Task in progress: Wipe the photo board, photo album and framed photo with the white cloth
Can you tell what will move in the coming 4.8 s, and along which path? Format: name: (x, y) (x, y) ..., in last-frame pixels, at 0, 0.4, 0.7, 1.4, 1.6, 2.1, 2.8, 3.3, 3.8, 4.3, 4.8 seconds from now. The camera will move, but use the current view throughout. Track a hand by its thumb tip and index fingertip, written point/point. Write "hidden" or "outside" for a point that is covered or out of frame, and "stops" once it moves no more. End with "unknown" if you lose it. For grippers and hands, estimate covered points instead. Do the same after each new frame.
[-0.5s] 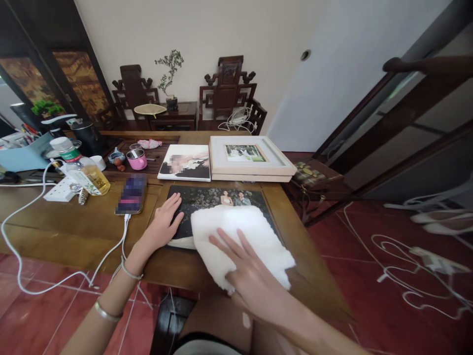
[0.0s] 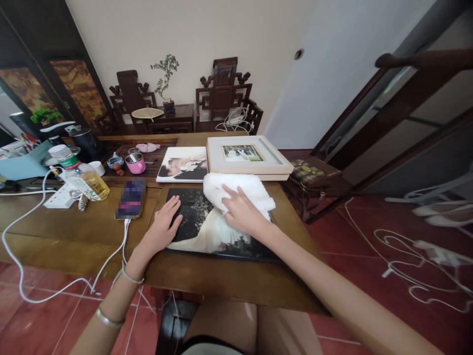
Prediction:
white cloth: (238, 195) (238, 247) (231, 215) (223, 237) (220, 207) (222, 245) (205, 226) (225, 207) (206, 193) (262, 212) (262, 205)
left hand: (181, 216)/(184, 202) (181, 215)/(185, 202) (179, 215)/(184, 202) (179, 215)/(184, 201) (179, 214)/(184, 202) (178, 215)/(185, 202) (170, 206)/(173, 190) (182, 215)/(185, 204) (182, 216)/(188, 207) (183, 215)/(187, 205) (182, 215)/(186, 203)
right hand: (227, 211)/(220, 210) (231, 285)/(223, 290) (227, 242)/(216, 242) (210, 274)/(205, 271) (204, 229)/(198, 224) (207, 283)/(200, 279) (198, 263)/(190, 263) (216, 226)/(210, 229) (197, 206)/(194, 208) (260, 241)/(251, 246) (257, 226)/(248, 229)

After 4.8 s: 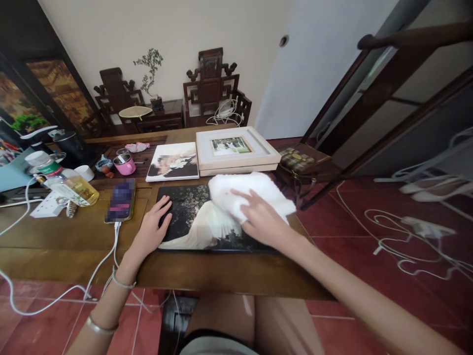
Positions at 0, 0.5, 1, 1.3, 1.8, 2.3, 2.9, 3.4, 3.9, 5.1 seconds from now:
white cloth: (250, 197) (268, 240) (248, 190) (248, 191) (271, 240) (256, 189) (255, 218) (258, 231) (246, 203) (233, 195)
right hand: (246, 219)/(238, 222) (269, 279)/(263, 288) (244, 205)/(242, 211) (247, 209)/(243, 215) (272, 277)/(269, 289) (251, 205)/(249, 212) (251, 245)/(246, 252) (251, 259)/(245, 266) (239, 225)/(232, 229) (221, 213)/(215, 213)

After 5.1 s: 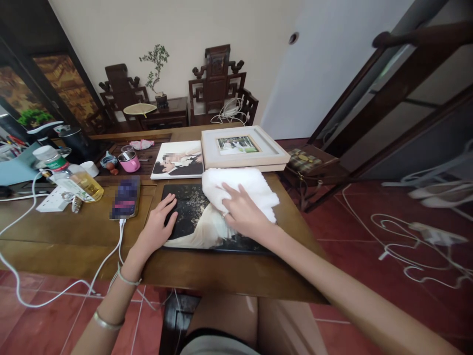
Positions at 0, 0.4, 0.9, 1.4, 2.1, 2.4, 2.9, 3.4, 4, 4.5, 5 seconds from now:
white cloth: (239, 194) (239, 241) (239, 190) (236, 234) (235, 232) (232, 217) (233, 214) (232, 200) (225, 236) (215, 193) (220, 238)
right hand: (227, 212)/(220, 212) (237, 280)/(231, 286) (229, 208)/(223, 207) (237, 274)/(230, 278) (225, 267)/(221, 271) (228, 249)/(219, 251) (214, 244)/(211, 240) (218, 221)/(211, 220) (214, 277)/(209, 275) (203, 211)/(196, 206) (206, 281)/(203, 276)

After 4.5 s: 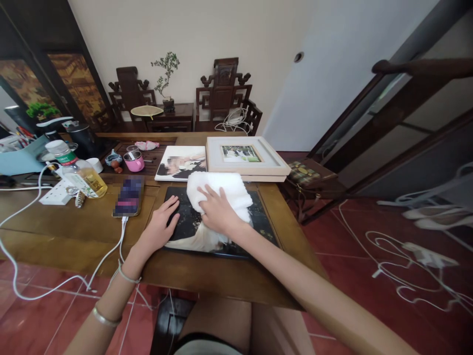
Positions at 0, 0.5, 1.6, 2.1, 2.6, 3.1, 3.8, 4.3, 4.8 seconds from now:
white cloth: (218, 198) (221, 242) (228, 206) (213, 239) (202, 192) (235, 191) (266, 218) (261, 199) (264, 223)
right hand: (205, 214)/(198, 209) (206, 283)/(202, 278) (211, 230)/(205, 224) (210, 287)/(203, 285) (188, 200)/(185, 202) (226, 204)/(225, 207) (267, 255)/(260, 262) (251, 219)/(247, 222) (262, 252)/(255, 258)

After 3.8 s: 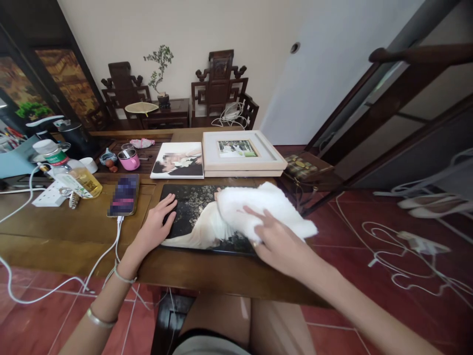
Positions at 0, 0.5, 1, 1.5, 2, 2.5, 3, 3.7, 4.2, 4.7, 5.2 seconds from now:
white cloth: (262, 213) (257, 194) (260, 217) (256, 200) (256, 206) (258, 203) (253, 194) (269, 254) (268, 211) (269, 229) (269, 212)
right hand: (263, 250)/(257, 257) (247, 214)/(244, 218) (259, 247)/(252, 253) (246, 225)/(240, 227) (249, 232)/(243, 235) (249, 228)/(243, 231) (246, 215)/(240, 218) (271, 300)/(264, 311) (260, 238)/(254, 245) (263, 261)/(259, 269) (257, 237)/(254, 244)

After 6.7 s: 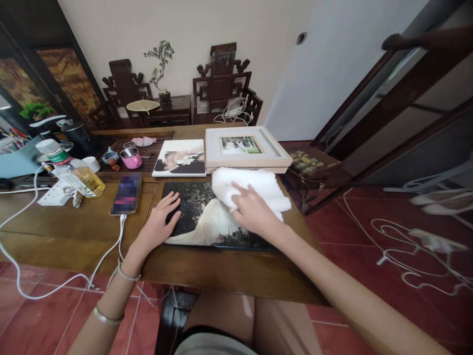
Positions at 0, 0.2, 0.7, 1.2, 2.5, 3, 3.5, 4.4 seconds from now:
white cloth: (249, 191) (249, 190) (244, 222) (248, 198) (238, 229) (236, 205) (229, 210) (219, 200)
right hand: (235, 209)/(230, 210) (235, 204)/(231, 205) (240, 255)/(231, 258) (236, 221)/(229, 222) (230, 263)/(223, 265) (222, 231)/(217, 229) (214, 238)/(210, 235) (206, 225)/(200, 221)

